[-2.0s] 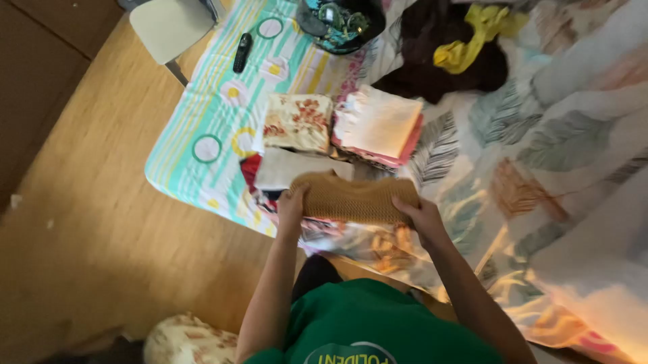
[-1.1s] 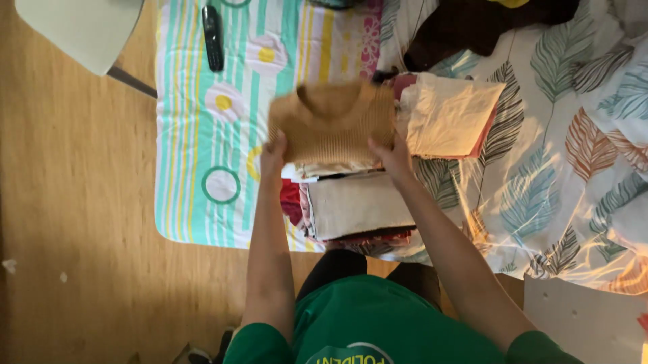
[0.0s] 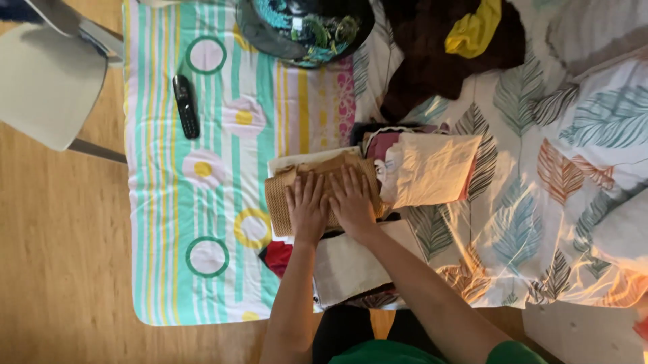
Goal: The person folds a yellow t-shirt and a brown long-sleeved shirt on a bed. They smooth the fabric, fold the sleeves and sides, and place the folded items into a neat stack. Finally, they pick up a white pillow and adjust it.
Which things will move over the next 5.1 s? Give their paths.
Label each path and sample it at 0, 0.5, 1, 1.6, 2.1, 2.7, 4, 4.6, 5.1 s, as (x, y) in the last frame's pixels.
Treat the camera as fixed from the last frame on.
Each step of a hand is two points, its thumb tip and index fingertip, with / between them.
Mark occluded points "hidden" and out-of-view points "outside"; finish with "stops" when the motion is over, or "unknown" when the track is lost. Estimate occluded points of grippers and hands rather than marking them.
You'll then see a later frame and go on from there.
folded tan knit top: (322, 194) (316, 178) stops
yellow t-shirt: (476, 28) (476, 28) (476, 28) (480, 1) (572, 103) outside outside outside outside
left hand: (327, 196)/(320, 174) (382, 182)/(379, 169) (490, 126)/(487, 121) (476, 133)/(474, 131) (479, 139)/(503, 141) outside/(644, 305) outside outside outside
right hand: (331, 198)/(332, 173) (400, 189)/(402, 177) (492, 107)/(494, 102) (453, 64)/(453, 55) (545, 174)/(540, 165) outside/(646, 225) outside outside outside

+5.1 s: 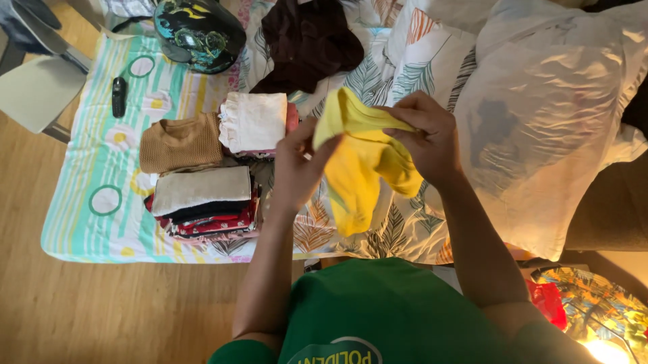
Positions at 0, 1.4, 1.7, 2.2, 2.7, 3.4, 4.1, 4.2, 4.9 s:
yellow t-shirt: (364, 154) (350, 199) (347, 185) (348, 165) (332, 170) (330, 153) (348, 185) (349, 184) (343, 178)
left hand: (341, 142)/(340, 133) (353, 207)/(341, 131) (305, 166)/(313, 140) (284, 178)/(278, 135) (258, 162)/(258, 151) (264, 207)/(271, 199) (276, 221)/(279, 220) (274, 219)/(267, 221) (276, 201)/(272, 200)
right hand: (387, 131)/(383, 108) (359, 164)/(355, 153) (382, 165)/(380, 149) (419, 155)/(415, 146) (409, 165)/(402, 158) (391, 193)/(385, 174) (375, 228)/(377, 223) (374, 220)/(376, 217) (344, 204)/(344, 195)

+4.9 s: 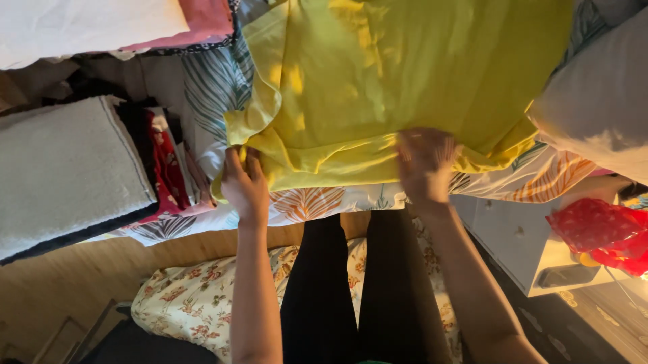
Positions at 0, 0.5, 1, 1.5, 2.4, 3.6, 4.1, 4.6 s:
yellow t-shirt: (395, 86) (404, 91) (405, 94) (404, 106) (400, 108) (404, 115) (399, 110) (395, 109)
left hand: (252, 152)/(243, 151) (381, 154)/(374, 132) (397, 179)/(371, 180) (340, 185)/(343, 178) (342, 183)/(333, 200) (365, 146)/(353, 138) (404, 150)/(392, 124) (406, 142)/(397, 119)
right hand: (398, 151)/(400, 135) (389, 156)/(392, 140) (473, 150)/(478, 140) (482, 175)/(479, 164) (535, 159)/(540, 152) (534, 151)/(536, 148) (451, 167)/(454, 140) (544, 158)/(578, 150)

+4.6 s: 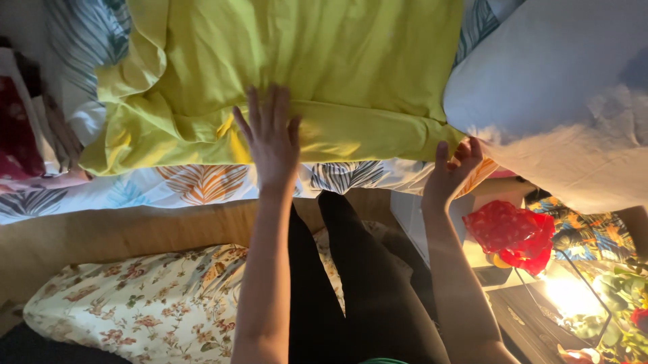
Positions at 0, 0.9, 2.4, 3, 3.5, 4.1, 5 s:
yellow t-shirt: (289, 79) (290, 73) (262, 65) (219, 64) (236, 63) (269, 76) (253, 70)
left hand: (296, 113)/(282, 85) (242, 130)/(222, 113) (84, 84)/(81, 91) (100, 147)/(71, 142) (92, 136)/(85, 141) (96, 131)/(114, 141) (91, 109)/(106, 127)
right hand: (442, 145)/(473, 138) (411, 138)/(427, 121) (177, 138)/(176, 123) (149, 112)/(154, 97) (171, 108)/(168, 74) (206, 151)/(194, 121) (177, 100)/(179, 86)

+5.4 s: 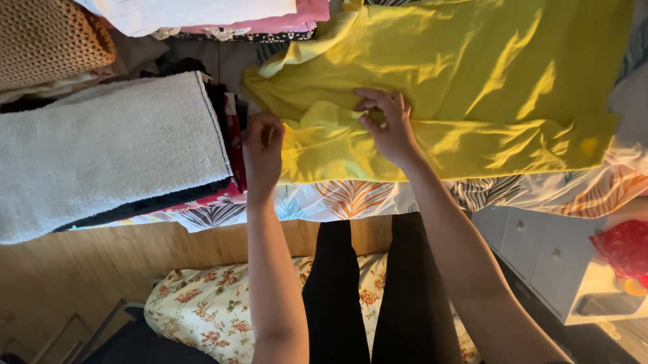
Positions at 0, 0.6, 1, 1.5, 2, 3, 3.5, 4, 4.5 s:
yellow t-shirt: (440, 89) (440, 90) (439, 92) (440, 88) (448, 91) (462, 97) (453, 88) (444, 91) (445, 93)
left hand: (286, 129)/(281, 126) (292, 117)/(289, 117) (306, 115)/(293, 104) (272, 152)/(283, 141) (292, 134)/(278, 119) (384, 148)/(365, 127) (329, 151)/(333, 152) (316, 163)/(316, 166) (440, 137)/(429, 110)
right hand: (362, 121)/(359, 92) (350, 125)/(360, 114) (353, 126)/(359, 114) (358, 170)/(359, 162) (365, 152)/(364, 144) (551, 161)/(570, 142) (586, 155)/(575, 163) (591, 158)/(587, 167) (448, 156)/(451, 126)

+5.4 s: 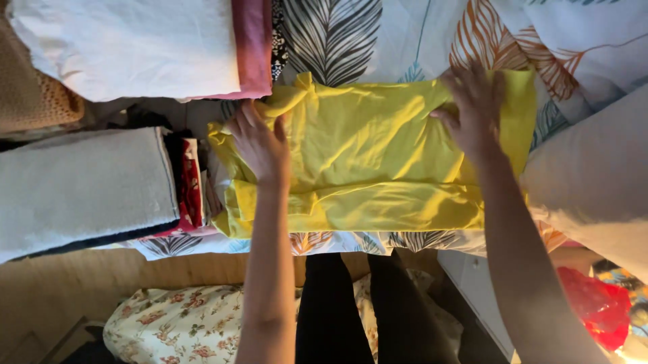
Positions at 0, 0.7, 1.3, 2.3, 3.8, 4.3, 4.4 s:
yellow t-shirt: (370, 157) (380, 185) (374, 191) (372, 189) (393, 192) stops
left hand: (281, 113)/(247, 96) (263, 177)/(263, 163) (268, 199)/(255, 189) (245, 171)/(236, 171) (390, 175)/(356, 158) (526, 227)/(533, 205) (531, 233)/(536, 216)
right hand: (433, 114)/(446, 77) (499, 167)/(503, 164) (435, 187)/(443, 177) (284, 174)/(292, 144) (521, 181)/(528, 159) (543, 172)/(561, 167) (549, 177)/(562, 170)

